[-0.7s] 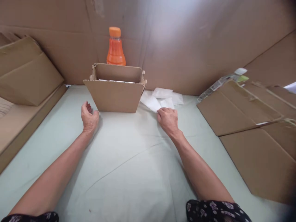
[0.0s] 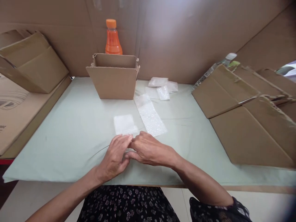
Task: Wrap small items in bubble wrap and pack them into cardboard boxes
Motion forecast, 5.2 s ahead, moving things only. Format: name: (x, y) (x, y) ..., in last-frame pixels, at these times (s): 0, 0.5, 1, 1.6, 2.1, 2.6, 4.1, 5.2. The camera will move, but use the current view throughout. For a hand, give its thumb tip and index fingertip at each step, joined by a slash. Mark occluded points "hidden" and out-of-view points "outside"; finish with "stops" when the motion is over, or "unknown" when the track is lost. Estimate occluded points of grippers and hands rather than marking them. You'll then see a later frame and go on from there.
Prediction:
bubble wrap strip: (126, 127) (120, 144) (118, 139) (117, 144) (118, 146) (122, 148) (151, 132) (139, 127)
bubble wrap strip: (150, 115) (150, 115) (150, 115) (150, 115) (150, 115) (148, 114) (138, 119) (135, 117)
left hand: (126, 150)/(133, 137) (111, 154)/(114, 153) (105, 157)/(104, 145) (109, 155)/(115, 153) (111, 157)/(117, 147) (114, 162)/(118, 151) (131, 116)/(128, 108) (137, 141)/(140, 135)
right hand: (130, 146)/(136, 150) (139, 169)/(128, 152) (127, 143)/(124, 136) (127, 155)/(123, 152) (127, 152)/(123, 151) (150, 122)/(150, 117) (161, 136)/(160, 127) (153, 134)/(150, 132)

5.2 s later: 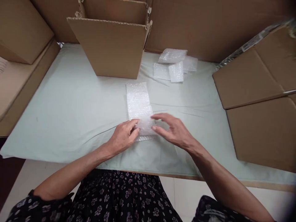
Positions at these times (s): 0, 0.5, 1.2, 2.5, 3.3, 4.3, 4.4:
open cardboard box with white carton inside: (115, 42) (115, 42) (115, 42) (115, 42) (115, 84) (98, 87) (98, 87)
white product carton: hidden hidden hidden hidden (110, 82) (104, 84) (104, 84)
bubble wrap strip: (141, 116) (142, 114) (140, 116) (153, 128) (180, 9) (146, 50) (144, 56)
bubble wrap strip: (138, 102) (140, 101) (139, 109) (153, 128) (180, 9) (145, 50) (144, 56)
left hand: (138, 130)/(142, 123) (135, 133)/(140, 118) (134, 137)/(141, 125) (126, 92)/(124, 64) (96, 104)/(110, 103) unknown
right hand: (158, 125)/(154, 121) (148, 133)/(144, 133) (147, 134)/(142, 131) (153, 122)/(154, 125) unknown

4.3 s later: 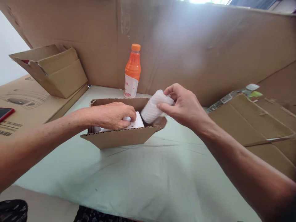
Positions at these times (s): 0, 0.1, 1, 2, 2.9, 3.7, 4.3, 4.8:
open cardboard box with white carton inside: (125, 128) (125, 128) (125, 128) (225, 146) (226, 116) stops
white product carton: (125, 123) (124, 122) (119, 123) (232, 140) (233, 117) hidden hidden hidden
bubble wrap strip: (156, 107) (154, 109) (147, 120) (262, 162) hidden hidden hidden hidden
bubble wrap strip: (156, 107) (154, 109) (147, 120) (262, 162) hidden hidden hidden hidden
open cardboard box with snack packets inside: (55, 71) (55, 71) (55, 71) (55, 71) (55, 71) (55, 71) (60, 68) (96, 120)
small bubble wrap pouch: (170, 112) (170, 112) (170, 112) (170, 112) (170, 112) (167, 112) (158, 109) (158, 109)
right hand: (161, 104)/(165, 97) (158, 107)/(158, 99) (165, 129)/(164, 120) (220, 172)/(226, 165) (216, 152)/(217, 145) (210, 150)/(208, 148) unknown

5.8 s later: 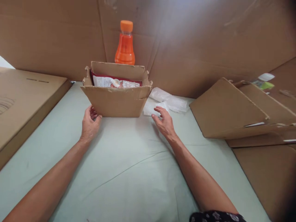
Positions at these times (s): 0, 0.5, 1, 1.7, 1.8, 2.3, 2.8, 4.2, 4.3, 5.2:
small bubble wrap pouch: (154, 109) (154, 109) (158, 127) (144, 169) (142, 173) (141, 164) (142, 165) (133, 175) (131, 169) (167, 149)
wide bubble wrap sheet: (177, 104) (177, 104) (177, 104) (177, 104) (177, 104) (176, 105) (178, 106) (95, 178) (92, 179) (66, 175)
left hand: (102, 116)/(96, 107) (101, 110)/(98, 104) (106, 131)/(98, 119) (130, 174)/(124, 150) (128, 170)/(124, 149) (127, 170)/(129, 162) (128, 172)/(129, 162) (63, 209)/(63, 179) (59, 216)/(55, 183) (33, 206)/(45, 198)
right hand: (151, 115)/(150, 108) (140, 109)/(139, 104) (168, 131)/(164, 127) (179, 126)/(174, 121) (182, 119)/(178, 112) (186, 113)/(181, 108) (187, 113)/(181, 109) (117, 140)/(111, 134) (137, 148)/(132, 142) (103, 171)/(103, 160)

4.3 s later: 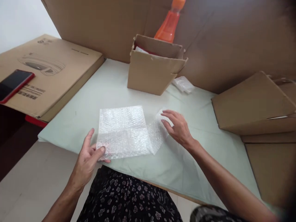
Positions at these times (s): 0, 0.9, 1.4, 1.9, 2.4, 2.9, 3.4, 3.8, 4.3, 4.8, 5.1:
small bubble wrap pouch: (158, 129) (185, 130) stops
wide bubble wrap sheet: (124, 132) (112, 121) (112, 118) (125, 124) (142, 129) (136, 121) (139, 128) (133, 129) (153, 141) (165, 130) (169, 123)
left hand: (107, 144)/(97, 130) (93, 133)/(95, 134) (92, 122)/(89, 121) (103, 117)/(103, 116) (124, 142)/(140, 135) (132, 131)/(132, 121) (131, 129)/(134, 122) (132, 131)/(123, 118) (150, 141)/(144, 117) (158, 131)/(159, 110) (162, 119)/(158, 103)
right hand: (162, 118)/(158, 114) (140, 123)/(137, 118) (132, 115)/(133, 105) (141, 125)/(141, 114) (152, 144)/(146, 140) (148, 139)/(139, 133) (146, 136)/(141, 130) (142, 133)/(137, 127) (155, 144)/(143, 127) (167, 127)/(162, 122) (176, 124)/(165, 114)

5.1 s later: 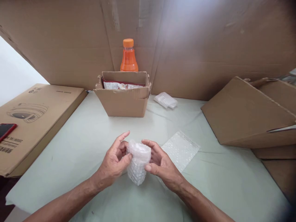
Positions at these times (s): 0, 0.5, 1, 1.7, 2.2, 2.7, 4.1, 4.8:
open cardboard box with snack packets inside: (124, 96) (126, 97) (115, 140) (108, 139) (121, 133) (104, 150) outside outside
small bubble wrap pouch: (179, 152) (179, 152) (179, 152) (179, 152) (179, 152) (179, 152) (173, 160) (152, 109)
wide bubble wrap sheet: (138, 162) (181, 144) (131, 118) (104, 141) (116, 132) (114, 151) hidden hidden
left hand: (134, 154)/(131, 133) (114, 97)/(119, 89) (81, 158)/(90, 157) (69, 154)/(46, 139) (95, 159)/(88, 140) (89, 198)/(75, 175) (154, 180)/(161, 168) (128, 124)/(132, 113)
right hand: (143, 165)/(138, 146) (178, 151)/(174, 140) (145, 127)/(142, 114) (118, 128)/(114, 122) (138, 158)/(143, 151) (147, 191)/(153, 164) (197, 173)/(192, 159) (171, 104)/(171, 102)

